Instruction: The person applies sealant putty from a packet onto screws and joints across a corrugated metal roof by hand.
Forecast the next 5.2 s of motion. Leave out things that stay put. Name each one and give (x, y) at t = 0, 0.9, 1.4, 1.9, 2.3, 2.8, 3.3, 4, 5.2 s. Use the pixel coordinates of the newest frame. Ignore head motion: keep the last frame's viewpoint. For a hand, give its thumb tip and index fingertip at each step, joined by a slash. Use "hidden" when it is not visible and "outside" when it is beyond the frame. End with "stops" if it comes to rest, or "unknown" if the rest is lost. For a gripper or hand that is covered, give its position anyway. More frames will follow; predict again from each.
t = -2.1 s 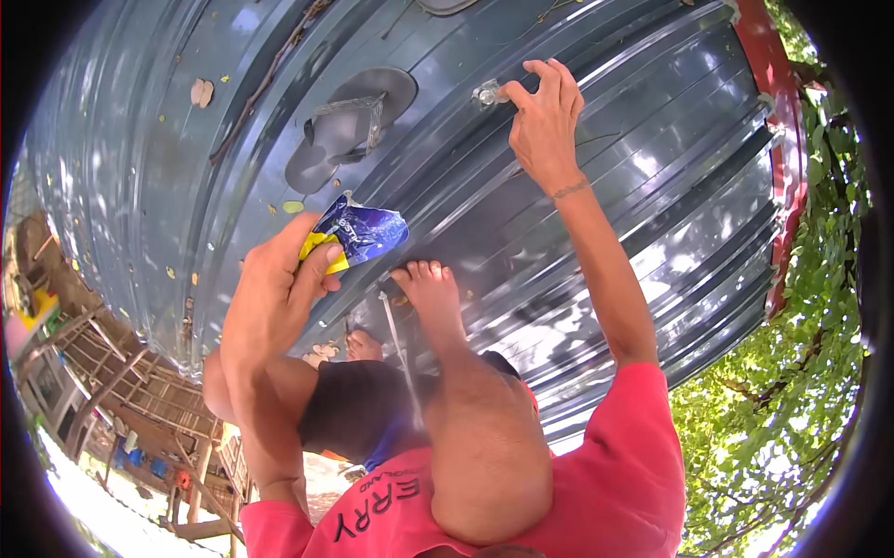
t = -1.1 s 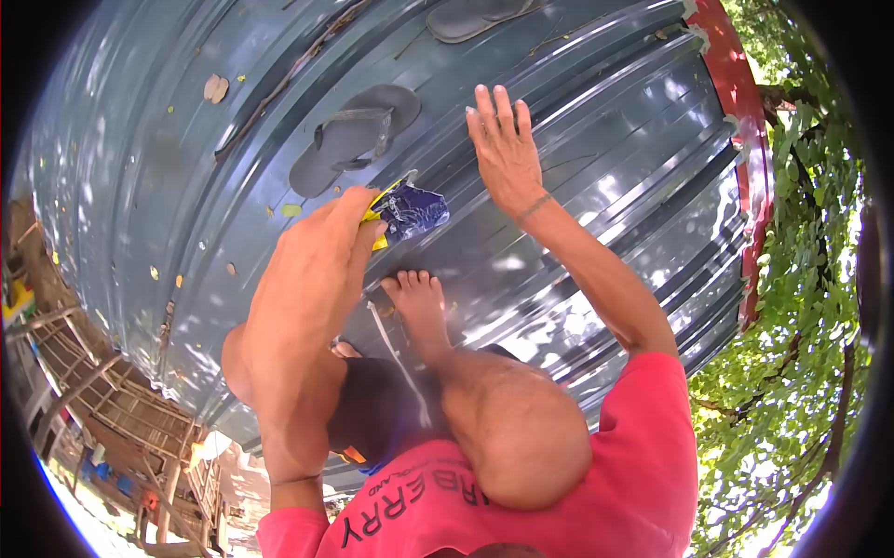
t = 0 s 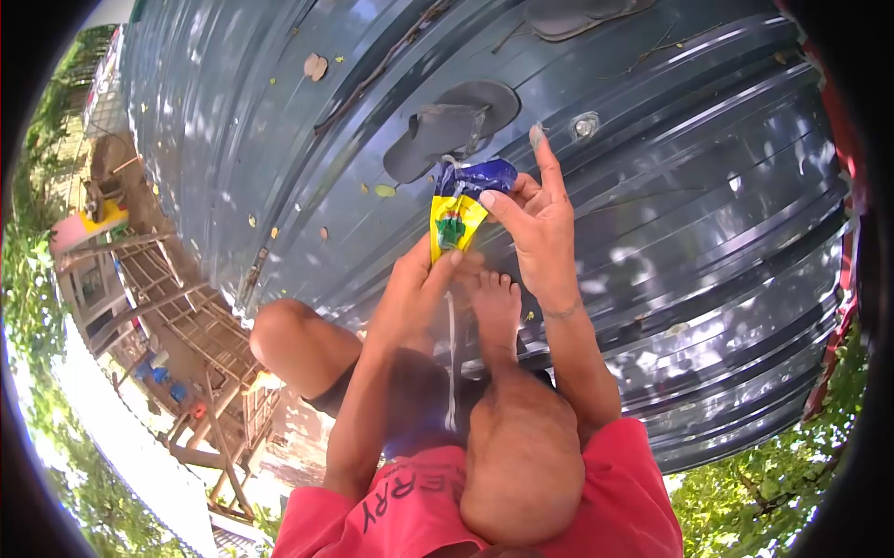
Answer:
blue and yellow sealant packet: (461, 204) (469, 214) (452, 218) (451, 219) (446, 232) (447, 226) (439, 236) (440, 227) (301, 210)
left hand: (458, 249)/(467, 239) (455, 257)/(470, 256) (439, 226)/(445, 228) (434, 228)/(447, 228) (429, 231)/(431, 241) (427, 221)/(429, 222) (419, 221)/(421, 215) (420, 218)/(417, 207) (280, 218)/(281, 206)
right hand: (478, 206)/(526, 138) (470, 208)/(505, 143) (465, 218)/(497, 151) (454, 220)/(479, 154) (442, 236)/(464, 166) (456, 229)/(467, 172) (467, 221)/(444, 203) (481, 219)/(454, 202) (620, 162)/(589, 121)

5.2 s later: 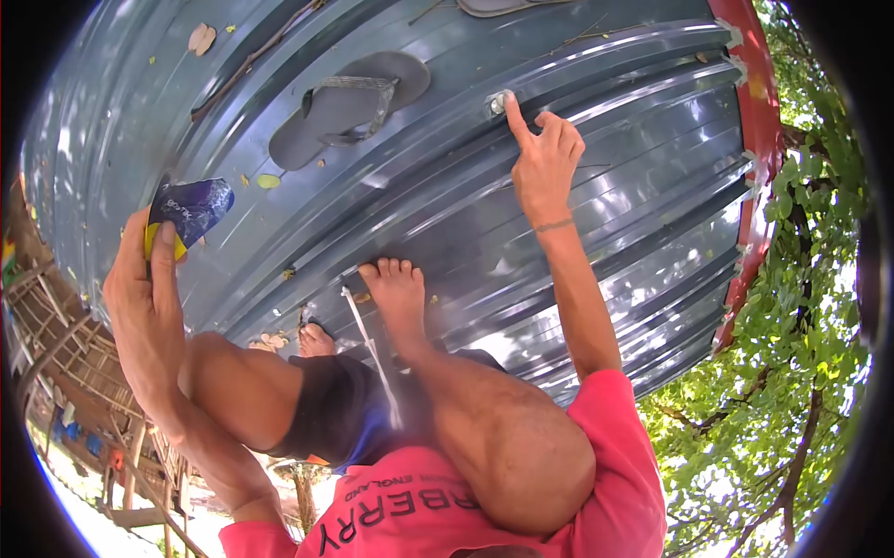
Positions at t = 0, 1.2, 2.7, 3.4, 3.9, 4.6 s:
blue and yellow sealant packet: (186, 215) (439, 207) (430, 231) (426, 233) (417, 236) (417, 236)
left hand: (163, 229)/(161, 212) (412, 204)/(414, 187) (392, 231)/(405, 207) (381, 234)/(389, 214) (378, 239)/(386, 215) (373, 235)/(376, 223)
right hand: (534, 141)/(510, 100) (507, 152)/(493, 113) (508, 159)/(496, 118) (498, 160)/(489, 119) (519, 162)/(501, 120) (519, 143)/(498, 103)

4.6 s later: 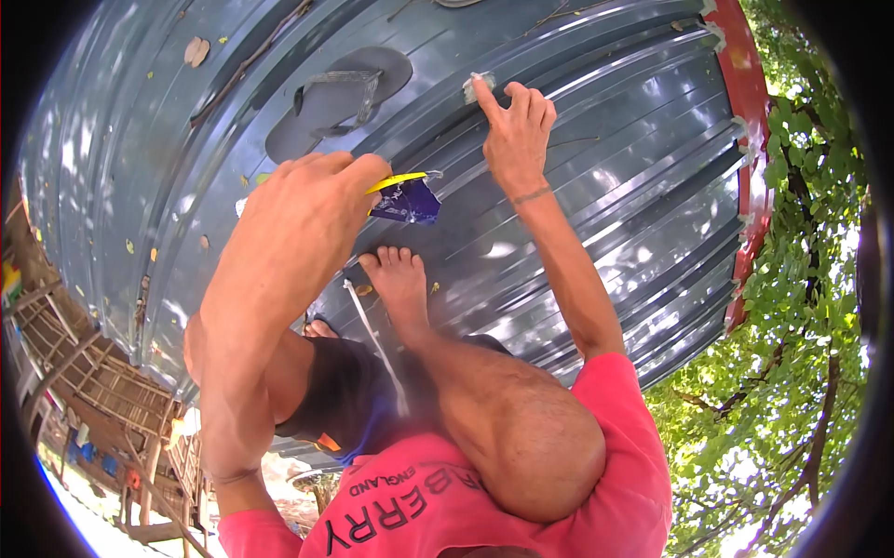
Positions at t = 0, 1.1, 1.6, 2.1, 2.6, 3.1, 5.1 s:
blue and yellow sealant packet: (400, 194) (383, 195) (388, 194) (316, 143) (237, 110) (320, 75) hidden
gray flip-flop: (458, 3) (458, 3) (458, 3) (458, 3) (458, 3) outside (304, 157)
left hand: (357, 196)/(360, 185) (351, 198)/(352, 178) (355, 195)/(356, 176) (290, 146)/(285, 138) (225, 102)/(235, 125) (309, 81)/(300, 95) unknown
right hand: (502, 119)/(477, 82) (498, 139)/(484, 89) (481, 145)/(471, 97) (628, 132)/(679, 113) outside outside outside

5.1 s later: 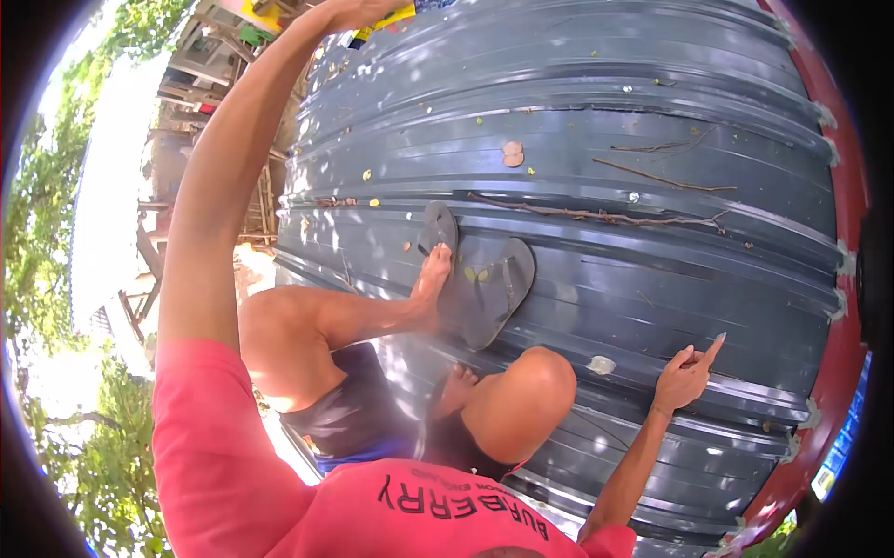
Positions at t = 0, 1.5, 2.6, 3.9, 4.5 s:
blue and yellow sealant packet: (386, 17) (685, 63) (681, 86) (674, 75) (633, 7)
left hand: (385, 19)/(394, 10) (719, 76)/(706, 77) (681, 94)/(673, 83) (668, 83)/(677, 75) outside/(617, 8)
right hand: (692, 348)/(724, 335) (701, 331)/(725, 326) (700, 328)/(720, 327) (698, 340)/(732, 342) (705, 342)/(738, 346)

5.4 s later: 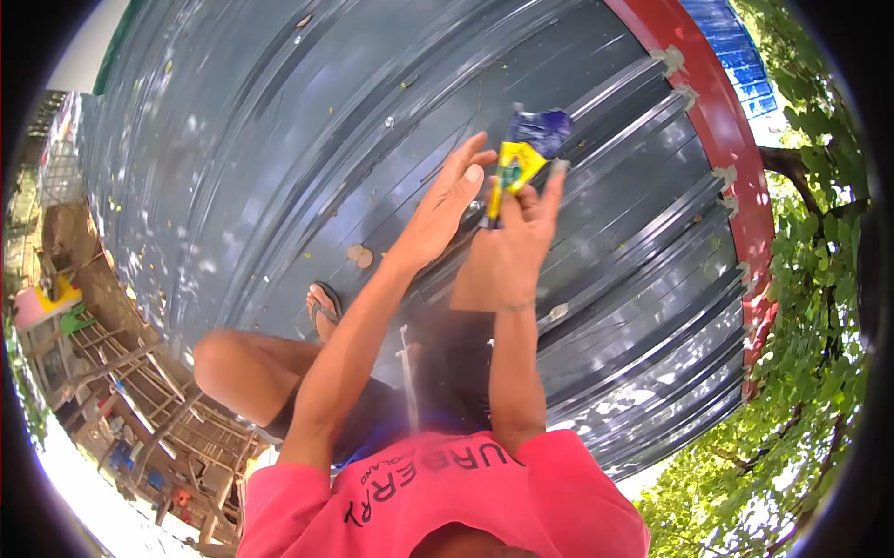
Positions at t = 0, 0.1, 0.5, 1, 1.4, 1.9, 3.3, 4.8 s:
blue and yellow sealant packet: (525, 156) (579, 178) (588, 220) (582, 214) (461, 216) (456, 215) (467, 159) (560, 175)
long brown stick: (512, 192) (512, 192) (504, 207) (429, 266) hidden hidden hidden hidden
left hand: (469, 167)/(482, 158) (477, 201)/(480, 190) (460, 260)/(461, 240) (402, 304)/(403, 288) (447, 279)/(448, 256) (432, 278)/(434, 284) (446, 209)/(446, 207) (535, 210)/(541, 199)
right hand: (506, 192)/(557, 170) (550, 205)/(595, 188) (571, 240)/(607, 224) (562, 239)/(600, 218) (470, 256)/(528, 212) (459, 248)/(495, 199) (468, 204)/(520, 182) (567, 242)/(644, 218)

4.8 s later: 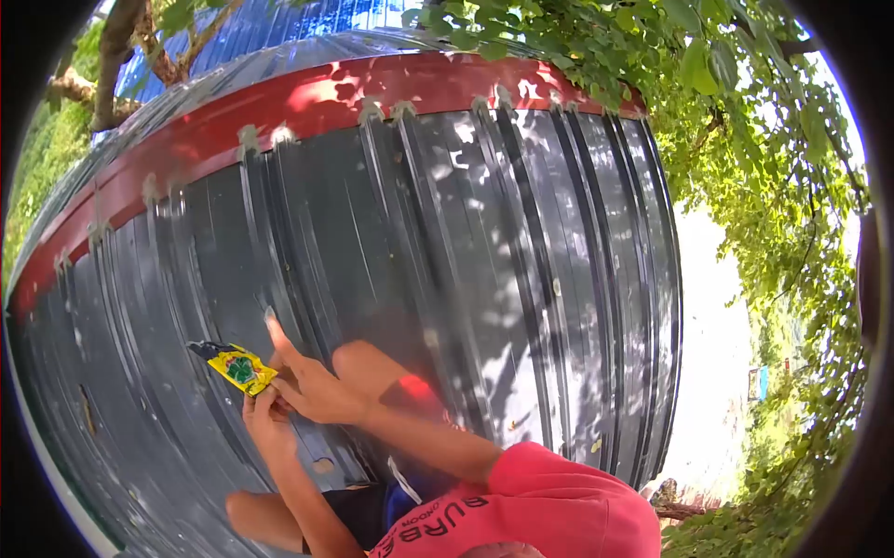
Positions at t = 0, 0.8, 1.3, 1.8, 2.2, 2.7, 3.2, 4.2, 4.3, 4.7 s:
blue and yellow sealant packet: (236, 368) (280, 358) (289, 369) (302, 368) (288, 373) (283, 353) (313, 337) (326, 335) (330, 336) (270, 335)
left hand: (266, 383)/(265, 371) (305, 390)/(305, 376) (309, 387)/(310, 378) (318, 396)/(314, 388) (306, 418)/(311, 405) (292, 404)/(299, 390) (308, 399)/(318, 397) (325, 391)/(326, 394) (331, 395)/(329, 400) (277, 390)/(294, 391)
right hand: (279, 383)/(279, 311) (310, 386)/(314, 320) (313, 383)/(319, 317) (302, 366)/(317, 293) (290, 361)/(301, 291) (281, 409)/(272, 378) (301, 382)/(295, 358) (312, 351)/(310, 310) (315, 340)/(316, 296) (289, 383)/(312, 317)

